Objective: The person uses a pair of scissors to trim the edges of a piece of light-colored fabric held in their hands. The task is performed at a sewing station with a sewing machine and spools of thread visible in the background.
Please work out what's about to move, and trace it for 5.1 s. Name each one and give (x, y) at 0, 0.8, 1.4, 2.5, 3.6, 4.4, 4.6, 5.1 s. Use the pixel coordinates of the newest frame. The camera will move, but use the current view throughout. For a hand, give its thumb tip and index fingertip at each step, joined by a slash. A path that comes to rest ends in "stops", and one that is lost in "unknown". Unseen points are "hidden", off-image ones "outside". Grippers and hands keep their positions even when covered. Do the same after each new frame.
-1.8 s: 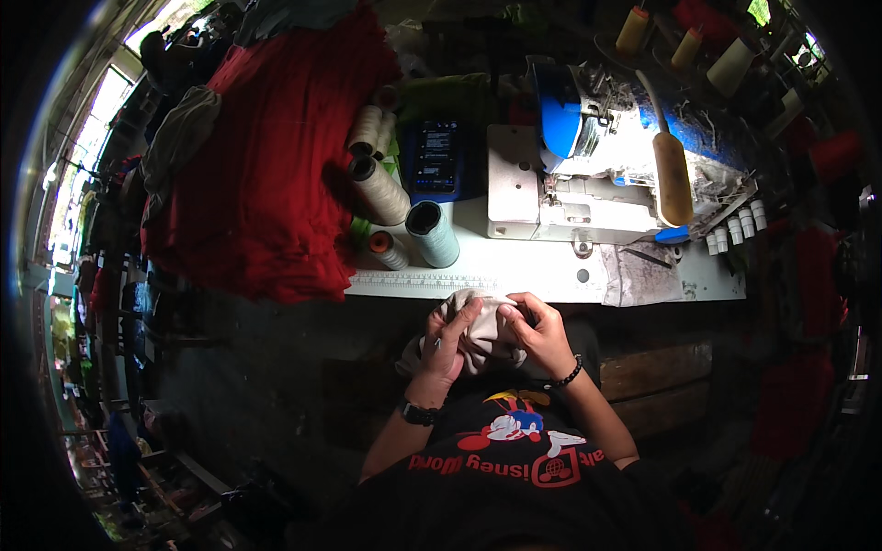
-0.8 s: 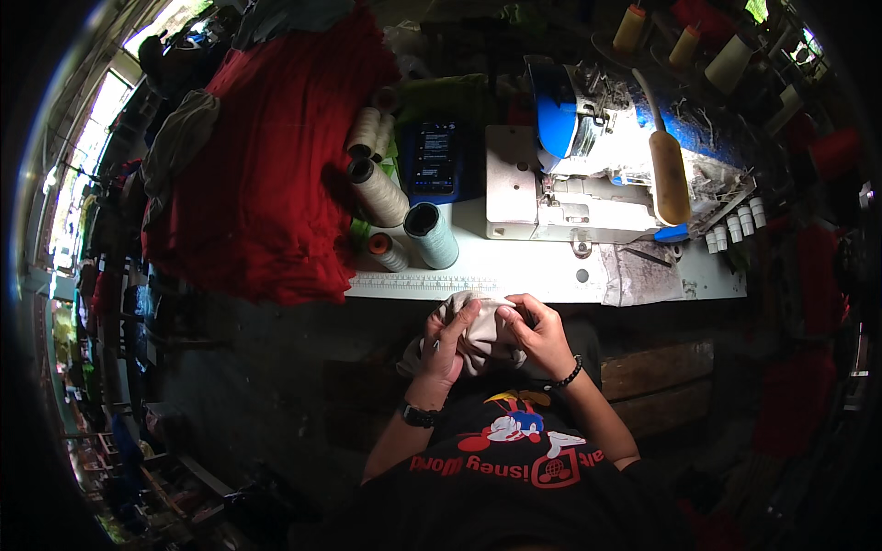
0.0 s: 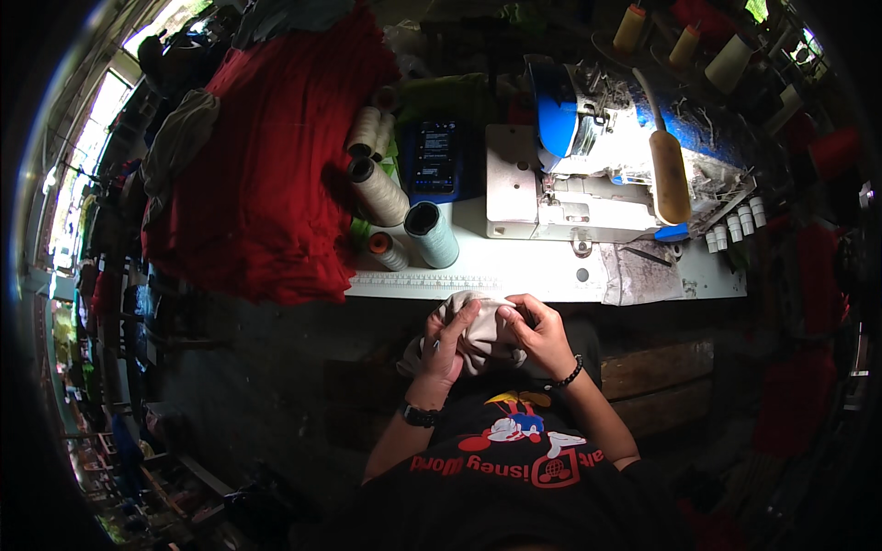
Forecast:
left hand: (472, 305)/(477, 299) (471, 306)/(475, 299) (472, 305)/(476, 298) (478, 289)/(480, 280) (477, 302)/(476, 291) (482, 284)/(481, 278) stops

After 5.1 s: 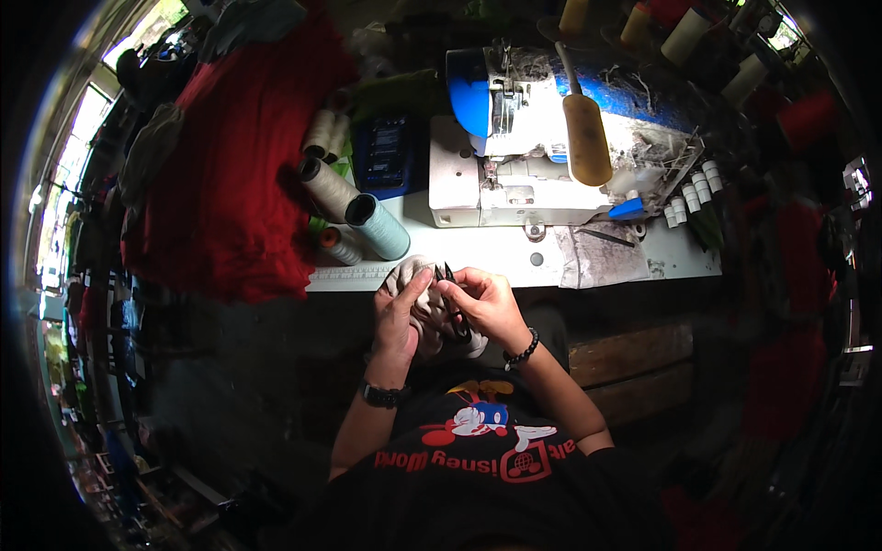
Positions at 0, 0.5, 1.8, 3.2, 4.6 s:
light beige fabric: (430, 310) (431, 310) (431, 311) (429, 318) (448, 303)
black thread snips (scissors): (452, 300) (456, 297) (459, 307) (455, 295) (488, 271)
left hand: (426, 272)/(422, 263) (425, 276)/(422, 267) (428, 281)/(427, 272) (445, 289)/(427, 273) (413, 256)/(425, 245)
right hand: (443, 285)/(440, 290) (448, 284)/(445, 287) (454, 282)/(446, 295) (447, 302)/(454, 286) (482, 260)/(474, 259)

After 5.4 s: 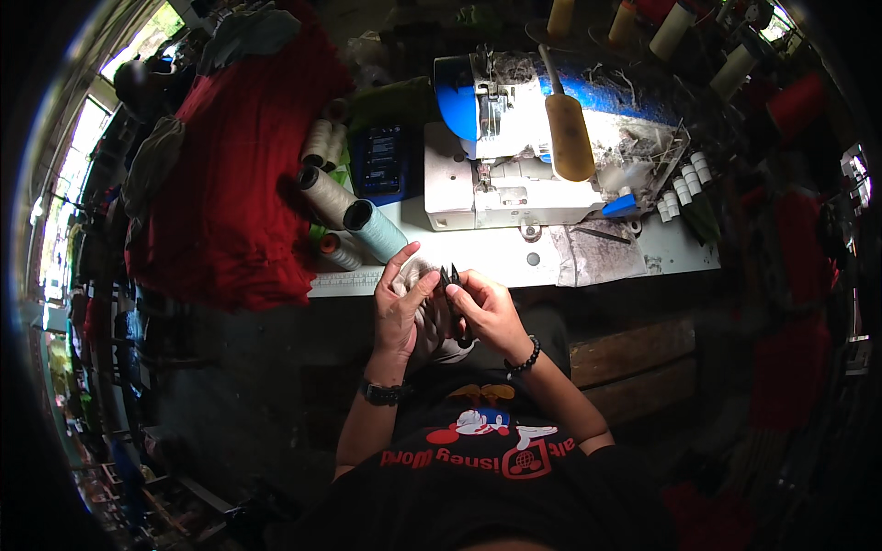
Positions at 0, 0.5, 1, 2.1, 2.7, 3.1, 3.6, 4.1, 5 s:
light beige fabric: (433, 310) (435, 311) (444, 312) (449, 313) (448, 318) (441, 330) (457, 326) (446, 320) (456, 307)
black thread snips (scissors): (456, 299) (455, 287) hidden (469, 287) (474, 287) (444, 302) (510, 279) (488, 273) (501, 254)
left hand: (434, 276)/(419, 245) (434, 280)/(422, 249) (435, 288)/(420, 260) (446, 291)/(424, 247) (448, 292)/(423, 249) (443, 299)/(421, 268) (448, 295)/(444, 261) (432, 289)/(433, 291) (444, 274)/(436, 266)
right hand: (451, 288)/(443, 292) (453, 281)/(445, 289) (443, 282)/(451, 302) (462, 299)/(461, 274) (461, 294)/(458, 274) (453, 329)/(450, 315) (493, 276)/(478, 280) (462, 283)/(468, 282) (478, 258)/(479, 262)

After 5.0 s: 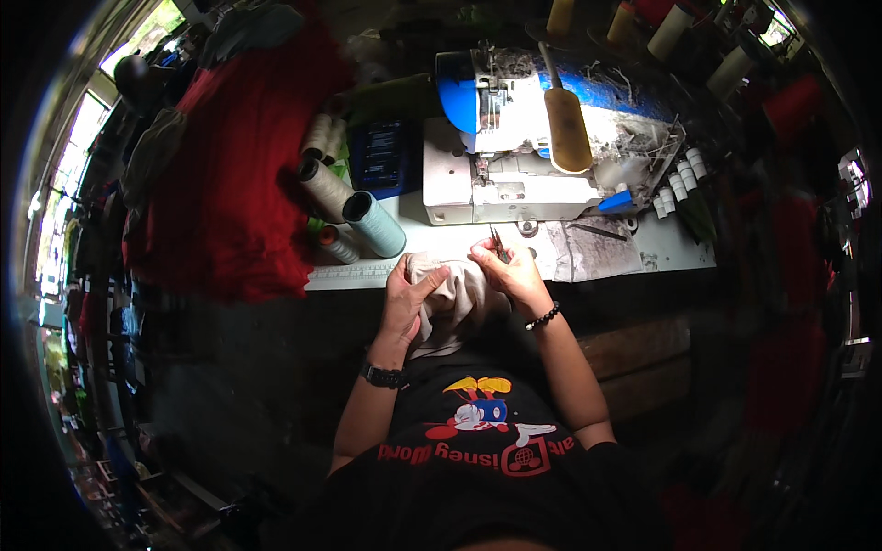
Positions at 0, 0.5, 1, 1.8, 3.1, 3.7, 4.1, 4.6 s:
light beige fabric: (453, 299) (453, 295) (439, 297) (436, 299) (441, 292) (444, 298) (448, 317) (446, 318)
black thread snips (scissors): (499, 247) (490, 242) (466, 271) (462, 269) (473, 262) (480, 274) (527, 276) (515, 290)
left hand: (442, 266)/(434, 258) (450, 268)/(432, 249) (436, 265)/(416, 250) (435, 267)/(413, 251) (450, 275)/(422, 251) (452, 279)/(430, 251) (468, 315)/(465, 308) (454, 311)/(450, 311)
right hand: (475, 251)/(476, 254) (466, 244)/(464, 241) (459, 279)/(468, 251) (456, 277)/(463, 246) (463, 272)/(467, 260) (465, 284)/(465, 275) (525, 283)/(530, 269) (520, 300)/(524, 281)

